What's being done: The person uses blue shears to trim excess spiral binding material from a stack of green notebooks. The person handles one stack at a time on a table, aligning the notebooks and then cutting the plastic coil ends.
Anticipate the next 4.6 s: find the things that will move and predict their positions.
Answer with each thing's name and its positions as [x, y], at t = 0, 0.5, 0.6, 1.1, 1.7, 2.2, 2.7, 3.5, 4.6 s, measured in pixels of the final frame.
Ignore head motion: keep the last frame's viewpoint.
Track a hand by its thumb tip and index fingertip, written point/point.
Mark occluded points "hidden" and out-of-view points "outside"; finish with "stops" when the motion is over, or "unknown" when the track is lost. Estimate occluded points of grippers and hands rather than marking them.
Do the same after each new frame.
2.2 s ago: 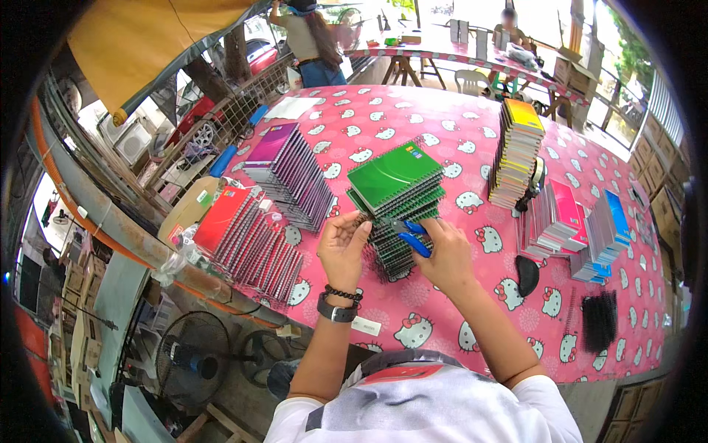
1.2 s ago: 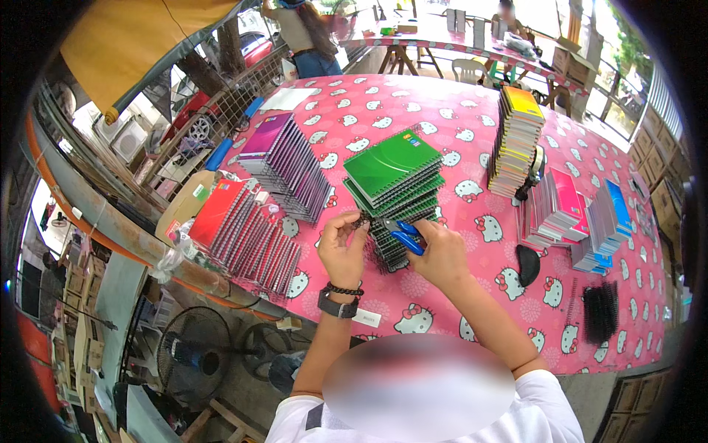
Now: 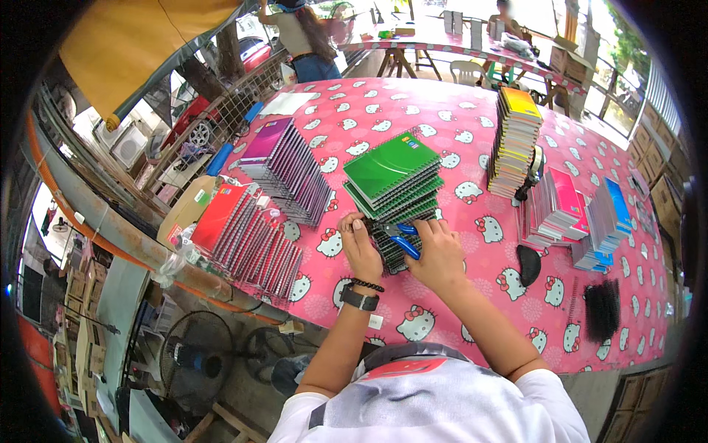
blue-handled shears: [400, 237] [405, 239] [407, 240] [400, 245] [396, 247] [418, 257] [441, 290] [449, 285] [406, 251]
bunch of black coil offcuts: [357, 223] hidden hidden hidden hidden [342, 222] hidden hidden hidden
left hand: [356, 220]/[364, 222] [356, 206]/[364, 218] [352, 205]/[362, 217] [351, 203]/[361, 218] [348, 203]/[362, 211] [326, 206]/[341, 219] [329, 262]/[329, 258] [315, 287]/[313, 292] [376, 246]/[367, 231]
right hand: [412, 254]/[420, 225] [411, 256]/[419, 238] [413, 257]/[420, 238] [409, 263]/[415, 243] [406, 263]/[414, 240] [421, 269]/[426, 253] [444, 298]/[446, 280] [444, 290]/[449, 275] [410, 266]/[416, 242]

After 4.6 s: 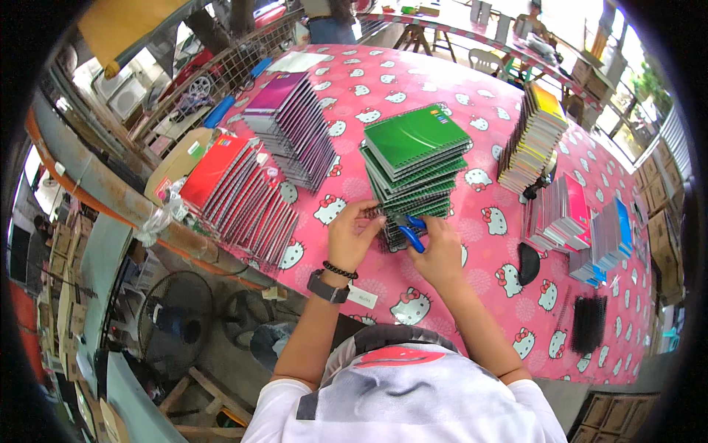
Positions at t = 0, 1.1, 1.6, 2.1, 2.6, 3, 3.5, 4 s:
blue-handled shears: [410, 230] [402, 232] [406, 235] [440, 250] [463, 261] [458, 256] [461, 265] [450, 264]
left hand: [381, 221]/[373, 204] [372, 219]/[367, 206] [375, 224]/[372, 213] [349, 238]/[344, 229] [279, 359]/[279, 357] [251, 375]/[245, 372] [292, 301]/[291, 298] [338, 247]/[331, 229]
right hand: [412, 247]/[422, 222] [408, 247]/[417, 229] [413, 249]/[423, 230] [438, 260]/[446, 243] [456, 268]/[465, 253] [454, 263]/[462, 247] [454, 273]/[465, 259] [446, 273]/[457, 259]

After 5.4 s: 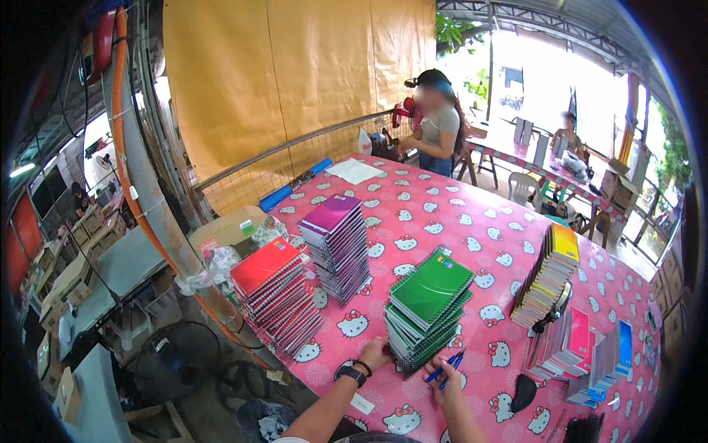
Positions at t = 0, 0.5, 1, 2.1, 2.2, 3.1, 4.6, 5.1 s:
blue-handled shears: [446, 369] [426, 374] [442, 390] [440, 386] stops
left hand: [393, 357]/[397, 342] [388, 346]/[393, 332] [381, 348]/[384, 332] stops
right hand: [443, 363]/[440, 358] [423, 370]/[423, 365] [450, 389]/[434, 379] [450, 389]/[429, 380] [450, 388]/[428, 380] [450, 387]/[428, 380] [448, 391]/[438, 384] [446, 385]/[433, 380]

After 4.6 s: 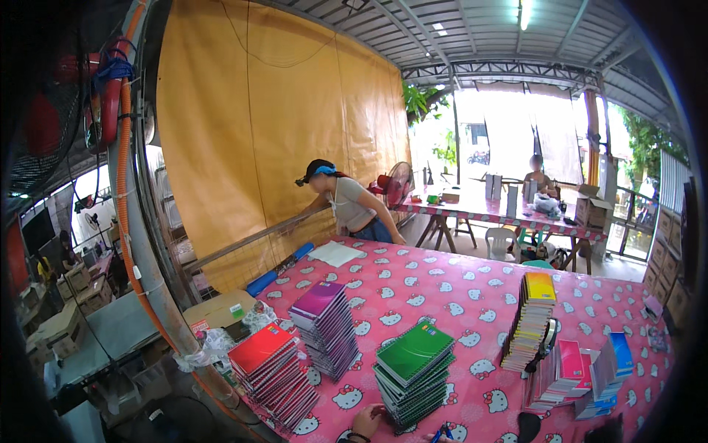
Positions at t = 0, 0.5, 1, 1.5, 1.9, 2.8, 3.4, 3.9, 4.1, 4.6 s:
blue-handled shears: [442, 433] [443, 438] [442, 440] [445, 440] [446, 435] [414, 420] [411, 421] [414, 425] stops
left hand: [380, 414]/[381, 405] [379, 414]/[382, 405] [380, 415]/[384, 405] [378, 415]/[379, 404] [396, 432]/[391, 416] [391, 417]/[387, 408] [390, 416]/[385, 411] [391, 418]/[385, 415] stops
right hand: [450, 441]/[439, 438] [448, 437]/[434, 436] [451, 438]/[429, 436] outside/[434, 436] outside/[446, 437] [421, 432]/[429, 414] [418, 431]/[427, 419] [420, 439]/[427, 425] stops

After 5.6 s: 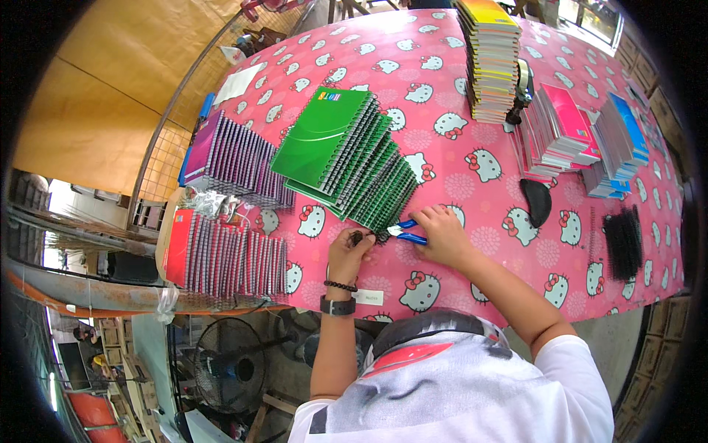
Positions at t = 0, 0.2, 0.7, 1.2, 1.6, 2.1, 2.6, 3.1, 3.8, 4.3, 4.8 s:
bunch of black coil offcuts: [356, 237] [357, 236] [362, 238] [359, 241] [365, 240] [362, 241] [364, 242] [363, 242] [368, 242] [373, 242] [377, 244]
left hand: [371, 237]/[366, 233] [371, 237]/[367, 231] [382, 237]/[374, 236] [377, 238]/[371, 236] [380, 238]/[374, 236] [378, 240]/[375, 237] [381, 242]/[377, 239] [378, 240]/[376, 238] [382, 241]/[376, 239] stops
right hand: [417, 240]/[418, 222] [416, 248]/[416, 228] [418, 245]/[416, 221] [422, 245]/[424, 227] [420, 250]/[423, 232] [417, 246]/[419, 225] [421, 244]/[424, 227] [425, 247]/[424, 228] [428, 241]/[424, 224] stops

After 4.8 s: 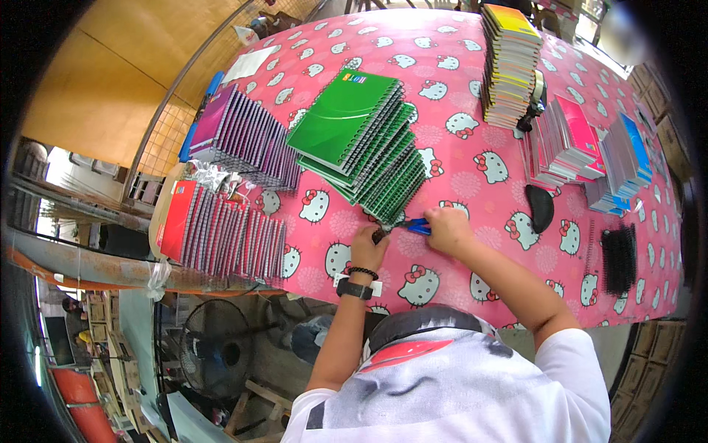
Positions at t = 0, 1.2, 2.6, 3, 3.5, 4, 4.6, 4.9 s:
blue-handled shears: [414, 226] [459, 213] [480, 170] [507, 176] stops
stack of green spiral notebooks: [357, 140] [357, 140] [357, 140] [364, 141] [363, 144] [341, 152] [355, 137] [358, 139]
left hand: [387, 236]/[378, 231] [291, 316]/[294, 307] [262, 120]/[269, 99] [244, 165]/[250, 132] [244, 167]/[256, 134] [318, 174]/[307, 161] [254, 154]/[289, 117] [250, 150]/[291, 123]
right hand: [433, 232]/[432, 222] [479, 204]/[468, 199] [450, 216]/[455, 185] [436, 82]/[417, 74] [355, 53]/[363, 49] [408, 110]/[381, 114] [405, 81]/[388, 91] [405, 88]/[401, 78]

